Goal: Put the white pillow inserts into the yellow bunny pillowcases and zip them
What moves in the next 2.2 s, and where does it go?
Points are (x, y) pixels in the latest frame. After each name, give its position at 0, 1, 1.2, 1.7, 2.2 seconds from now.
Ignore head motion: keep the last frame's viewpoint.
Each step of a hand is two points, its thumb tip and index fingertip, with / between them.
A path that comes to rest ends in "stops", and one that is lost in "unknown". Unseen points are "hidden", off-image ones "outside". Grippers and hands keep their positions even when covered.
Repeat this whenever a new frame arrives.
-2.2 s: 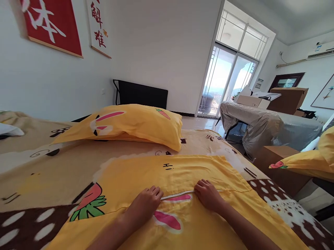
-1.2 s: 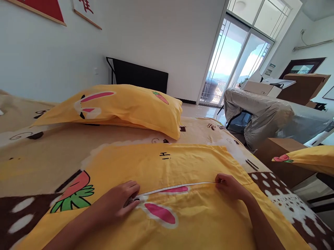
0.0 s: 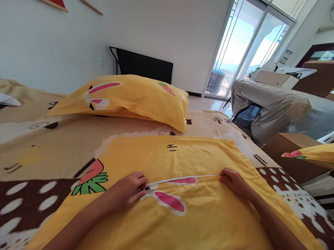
left hand: (145, 190)/(141, 193) (141, 190)/(137, 194) (148, 189)/(145, 193) (151, 182)/(149, 188) (150, 180)/(149, 185)
right hand: (220, 178)/(222, 180) (223, 181)/(224, 182) (214, 179)/(214, 181) (210, 174)/(210, 178) (211, 173)/(212, 178)

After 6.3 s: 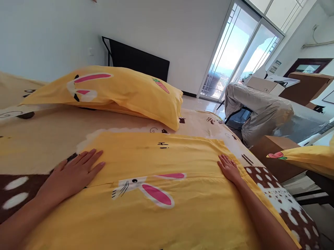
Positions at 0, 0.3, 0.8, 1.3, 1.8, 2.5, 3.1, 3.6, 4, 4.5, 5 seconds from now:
yellow bunny pillowcase: (159, 192) (164, 189) (160, 187) (161, 183) (160, 181) (163, 181) (163, 181) (170, 179) (176, 180) (180, 184) (180, 185)
right hand: (217, 159)/(216, 154) (182, 153)/(180, 146) (212, 148)/(212, 143) (215, 150)/(216, 144) (208, 150)/(208, 142) (193, 160)/(191, 152) (202, 175)/(199, 163) (176, 195)/(175, 177) (178, 198)/(174, 185) (176, 214)/(175, 205) (166, 222)/(175, 221)

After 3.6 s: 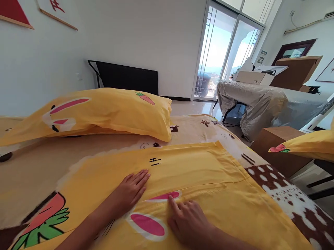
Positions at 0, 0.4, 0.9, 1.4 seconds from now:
yellow bunny pillowcase: (164, 201) (171, 203) (176, 205) (177, 206)
left hand: (144, 188)/(151, 175) (175, 192)/(182, 182) (175, 182)/(175, 165) (172, 172)/(169, 158)
right hand: (172, 220)/(169, 198) (175, 223)/(170, 207) (174, 246)/(172, 234) outside

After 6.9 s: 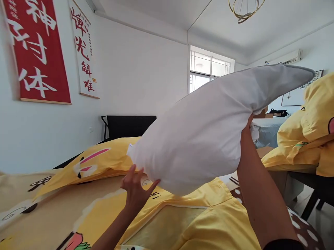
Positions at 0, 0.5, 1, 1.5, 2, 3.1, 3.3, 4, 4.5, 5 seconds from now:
white pillow insert: hidden (199, 148) (200, 182) (193, 181) (177, 184) (195, 172) (186, 171) (186, 186) stops
left hand: (157, 179)/(144, 168) (145, 166)/(137, 155) (164, 194)/(162, 189) (161, 211)/(161, 189) (155, 197)/(154, 188) (138, 194)/(144, 194) (148, 197)/(150, 203) (160, 204)/(163, 200) (156, 201)/(161, 196) (147, 190)/(145, 196)

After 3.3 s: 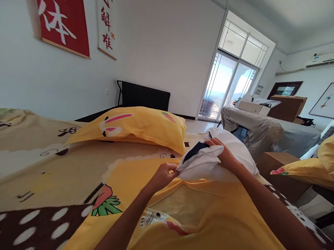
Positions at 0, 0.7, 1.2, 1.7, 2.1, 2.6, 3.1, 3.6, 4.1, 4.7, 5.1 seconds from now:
white pillow insert: (222, 156) (218, 171) (220, 170) (218, 170) (218, 170) (218, 170) (218, 170) (218, 169) (219, 170) (219, 171) (217, 173)
left hand: (177, 171)/(177, 177) (191, 181)/(191, 177) (186, 177)/(191, 174) (177, 164)/(175, 169) (182, 168)/(181, 174) (184, 176)/(184, 161) (184, 171)/(184, 161) (178, 169)/(178, 162) (179, 178)/(181, 179) (192, 195)/(196, 191) (186, 180)/(188, 181)
right hand: (204, 154)/(200, 150) (209, 190)/(200, 188) (204, 192)/(200, 198) (202, 192)/(200, 199) (202, 193)/(200, 200) (203, 192)/(200, 199) (203, 192)/(200, 199) (205, 191)/(200, 198) (203, 192)/(200, 199) (203, 193)/(199, 197) (207, 192)/(197, 185)

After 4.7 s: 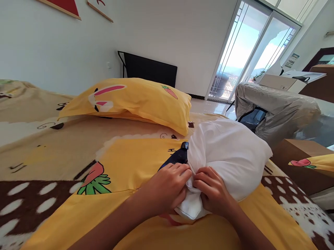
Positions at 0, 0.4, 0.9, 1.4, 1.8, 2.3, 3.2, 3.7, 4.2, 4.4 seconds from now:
white pillow insert: (224, 161) (221, 164) (204, 176) (202, 153) (215, 155) (226, 155) (232, 153) (228, 152) stops
left hand: (185, 189)/(191, 184) (180, 168)/(183, 169) (145, 141)/(146, 139) (144, 141)/(142, 136) (168, 148)/(167, 146) (170, 166)/(167, 168) (178, 170)/(185, 172) (177, 169)/(188, 164) (177, 167)/(184, 166) (176, 164)/(185, 165)
right hand: (201, 185)/(194, 190) (205, 187)/(192, 178) (200, 248)/(191, 242) (218, 156)/(212, 156) (183, 160)/(190, 169) (187, 156)/(184, 157) (226, 140)/(221, 142) (234, 139)/(229, 141) (232, 139)/(227, 141) (231, 140)/(227, 141)

